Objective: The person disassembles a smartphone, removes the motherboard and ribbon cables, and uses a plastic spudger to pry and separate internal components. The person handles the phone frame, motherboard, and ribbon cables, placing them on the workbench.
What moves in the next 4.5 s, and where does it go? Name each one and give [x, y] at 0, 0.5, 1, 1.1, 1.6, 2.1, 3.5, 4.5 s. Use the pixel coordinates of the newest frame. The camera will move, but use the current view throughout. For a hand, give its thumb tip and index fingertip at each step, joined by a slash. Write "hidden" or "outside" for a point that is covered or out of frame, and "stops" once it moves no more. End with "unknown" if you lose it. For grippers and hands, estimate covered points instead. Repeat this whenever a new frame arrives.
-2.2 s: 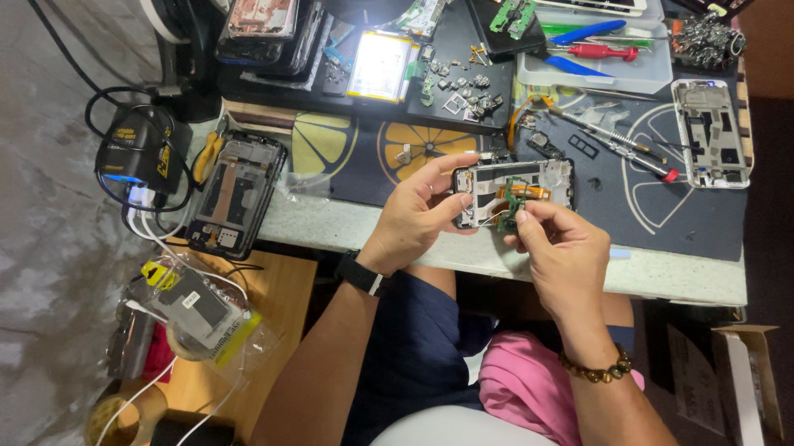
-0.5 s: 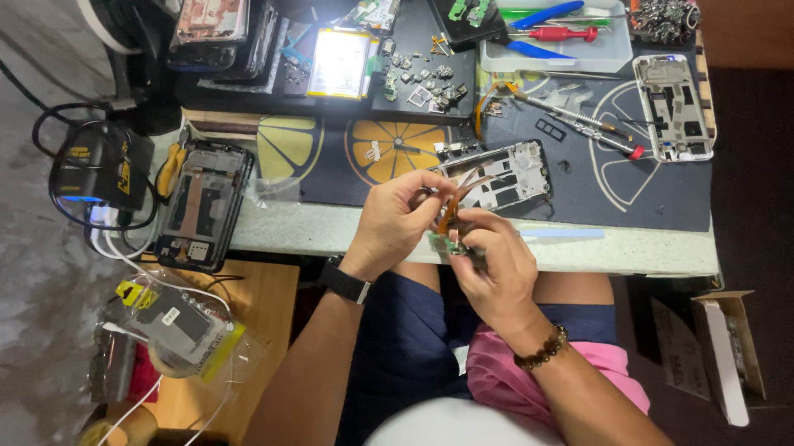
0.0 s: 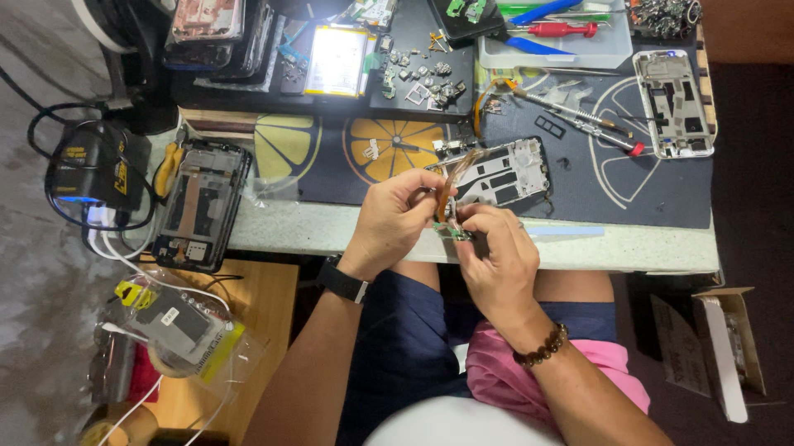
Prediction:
green circuit board with orange ribbon cables: [449, 221] [489, 211] [608, 178] [631, 173] [737, 146] [541, 157] [524, 94] [512, 108]
left hand: [435, 197]/[447, 187] [443, 195]/[453, 192] [439, 195]/[450, 191] [439, 195]/[449, 192] [443, 194]/[440, 164] [454, 200]/[450, 173] [515, 96]/[515, 90] [511, 99]/[513, 96]
right hand: [458, 231]/[468, 220] [481, 212]/[495, 211] [587, 177]/[616, 180] [613, 170]/[642, 175] [688, 157]/[728, 167] [549, 163]/[567, 148] [536, 91]/[554, 44] [536, 88]/[543, 64]

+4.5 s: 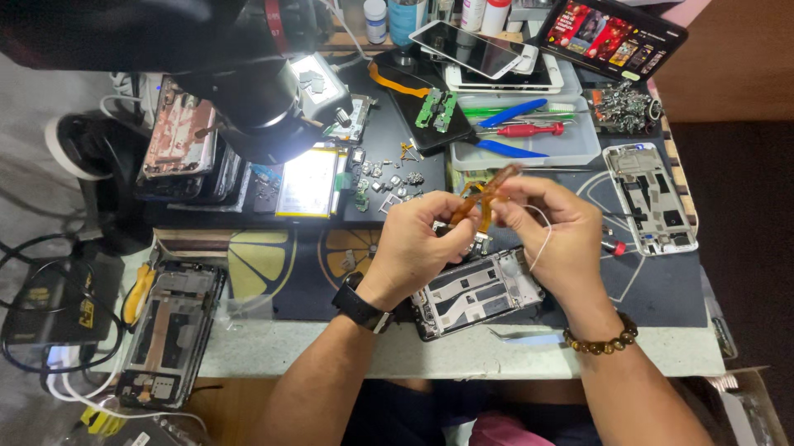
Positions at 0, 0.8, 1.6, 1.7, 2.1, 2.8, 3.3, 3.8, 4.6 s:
green circuit board with orange ribbon cables: [478, 225] [491, 259] [475, 221] [480, 221] [475, 222] [470, 218] [468, 227] [467, 229] [470, 233]
left hand: [475, 220]/[478, 214] [490, 244]/[491, 238] [472, 214]/[474, 215] [473, 214]/[475, 214] [476, 210]/[481, 216] [478, 212]/[474, 210] [469, 212]/[464, 212] [465, 210]/[462, 212] [466, 204]/[466, 205]
right hand: [499, 205]/[503, 181] [552, 176]/[563, 147] outside [749, 135]/[750, 145] [483, 229]/[480, 204] [493, 227]/[495, 221] [487, 241]/[489, 230] [481, 244]/[484, 238] [685, 93]/[691, 91]

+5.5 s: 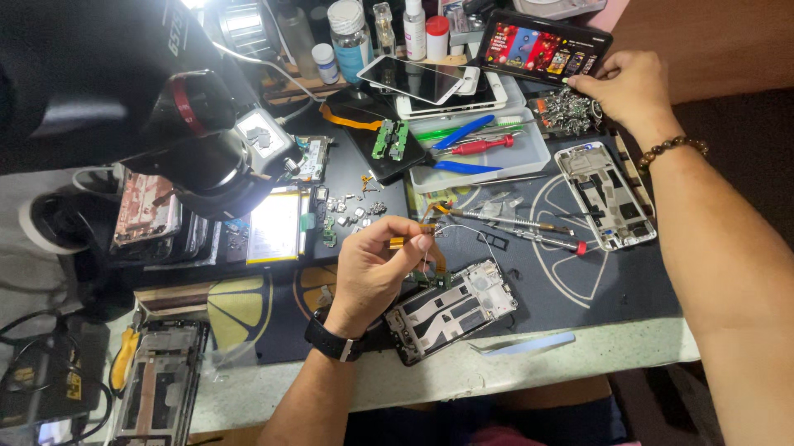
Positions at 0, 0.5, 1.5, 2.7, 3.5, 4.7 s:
left hand: [424, 240]/[425, 239] [424, 241]/[423, 239] [420, 243]/[427, 230] [429, 251]/[431, 243] [434, 253]/[436, 245] [436, 259]/[436, 251]
right hand: [575, 82]/[602, 77] [602, 158]/[602, 156] [451, 263]/[457, 244] [452, 263]/[454, 246] [668, 8]/[664, 7] [527, 18]/[534, 1]

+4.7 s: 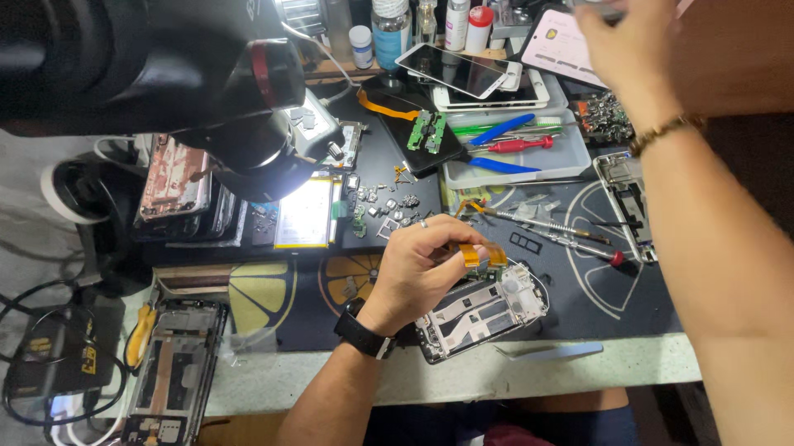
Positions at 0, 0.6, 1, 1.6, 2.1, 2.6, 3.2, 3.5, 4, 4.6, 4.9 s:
green circuit board with orange ribbon cables: [483, 264] [477, 268] [478, 260] [466, 258] [475, 252] [471, 253] [471, 255] [472, 252] [475, 252] [475, 245] [479, 251]
left hand: [480, 253]/[480, 246] [472, 243]/[478, 240] [468, 239]/[475, 237] [459, 220]/[462, 225] [463, 217]/[467, 222] [465, 215]/[468, 219] [461, 217]/[464, 219] [460, 216]/[465, 219] [464, 216]/[468, 217] [463, 223]/[468, 210] [467, 230]/[474, 218]
right hand: [582, 14]/outside [468, 295]/[478, 251] [475, 273]/[488, 247] [693, 71]/[689, 68] [651, 53]/[658, 49] [724, 50]/[721, 46] [678, 103]/[688, 84] [655, 64]/[667, 33] [658, 52]/[659, 31] [558, 261]/[545, 263] [501, 287]/[503, 277]

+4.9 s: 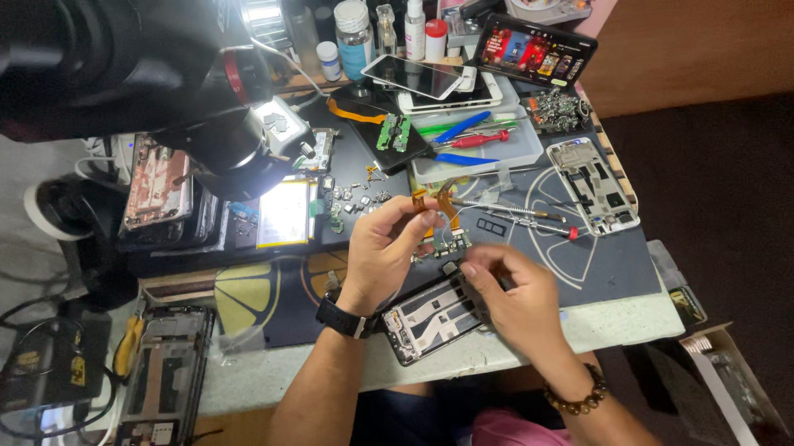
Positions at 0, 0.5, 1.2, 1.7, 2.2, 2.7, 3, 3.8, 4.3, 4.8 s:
green circuit board with orange ribbon cables: [443, 235] [449, 234] [457, 226] [461, 226] [460, 227] [455, 234] [447, 262] [419, 281] [406, 273] [358, 164]
left hand: [429, 216]/[437, 206] [434, 217]/[445, 208] [440, 218]/[452, 201] [445, 218]/[455, 200] [442, 219]/[453, 200] [433, 231]/[443, 214] [421, 264]/[428, 247] [385, 299]/[383, 287] [378, 306]/[372, 292] [375, 309]/[364, 292]
right hand: [467, 269]/[469, 261] [519, 235]/[514, 242] [565, 90]/[532, 78] [584, 76]/[543, 69] [579, 77]/[541, 71] [555, 295]/[540, 283] [472, 338]/[460, 317] [420, 309]/[415, 288] [421, 281]/[416, 270] [372, 163]/[374, 157]

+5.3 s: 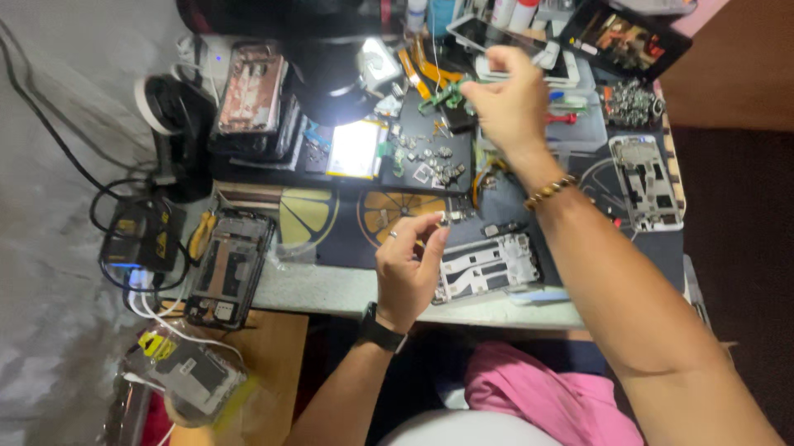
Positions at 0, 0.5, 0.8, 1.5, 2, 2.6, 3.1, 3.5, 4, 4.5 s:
silver and black phone frame: [484, 269] [490, 278] [487, 277] [485, 282] [492, 290] [495, 294] [494, 297] [493, 301] stops
green circuit board with orange ribbon cables: [438, 89] [446, 104] stops
light blue tweezers: [545, 296] [545, 296] [538, 305] [570, 269] [572, 273] [571, 273] [568, 271] stops
left hand: [443, 230]/[438, 215] [458, 278]/[450, 254] [466, 314]/[462, 253] [459, 307]/[455, 247] [465, 307]/[471, 267] [460, 295]/[481, 285] [453, 296]/[479, 279] [454, 296]/[480, 284] stops
right hand: [465, 82]/[487, 52] [564, 283]/[566, 269] [546, 312]/[548, 295] [581, 280]/[586, 275] stops

